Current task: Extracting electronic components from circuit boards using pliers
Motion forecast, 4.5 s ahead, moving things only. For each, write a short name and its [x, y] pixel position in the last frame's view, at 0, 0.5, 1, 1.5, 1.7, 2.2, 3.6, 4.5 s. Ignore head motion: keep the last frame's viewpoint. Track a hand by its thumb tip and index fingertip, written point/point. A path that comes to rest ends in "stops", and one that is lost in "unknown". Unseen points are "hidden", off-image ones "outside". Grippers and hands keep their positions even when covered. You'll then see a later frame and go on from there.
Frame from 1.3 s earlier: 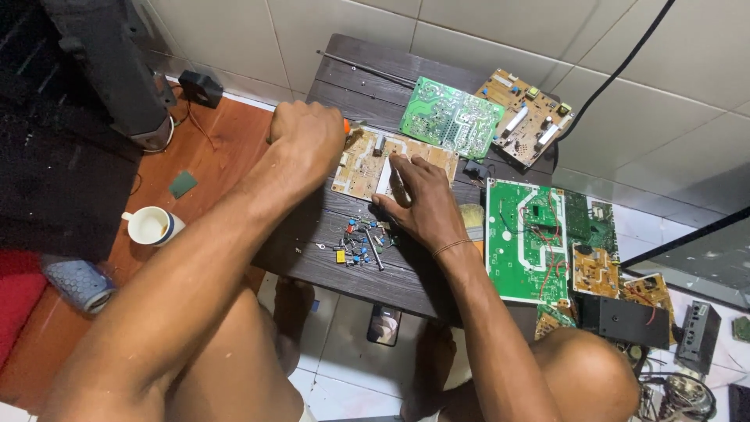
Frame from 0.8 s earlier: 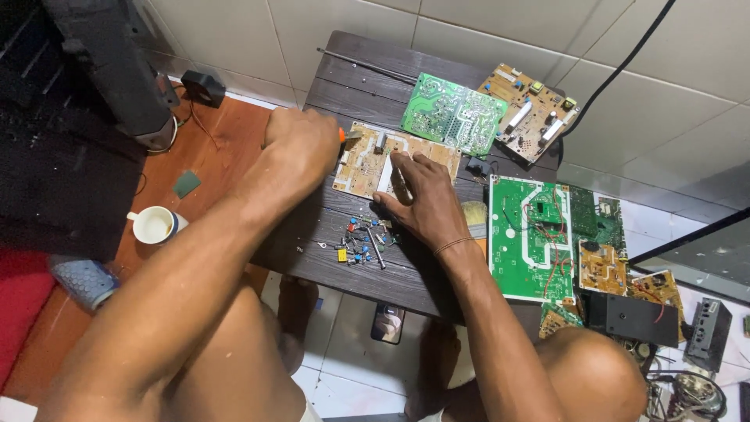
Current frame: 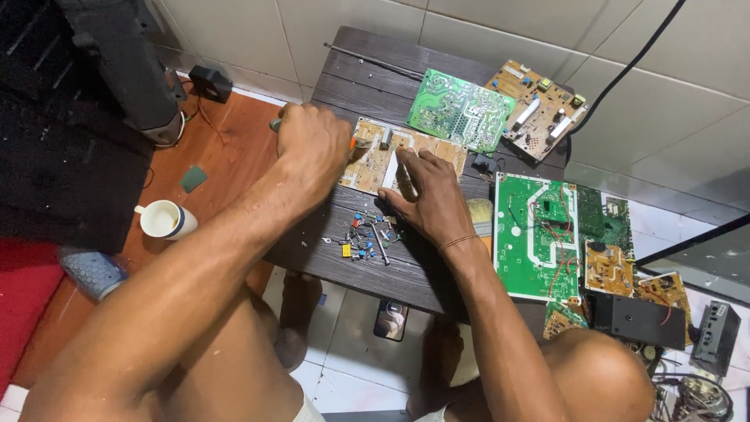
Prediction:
orange-handled pliers: [325, 136] [317, 142] [330, 129] [340, 113] [340, 108] [340, 103] [362, 101] [312, 138]
left hand: [331, 135]/[319, 140] [322, 141]/[313, 148] [335, 135]/[318, 127] [343, 116]/[335, 96] [343, 112]/[338, 91] [331, 111]/[324, 98] [364, 110]/[338, 103] [317, 133]/[305, 130]

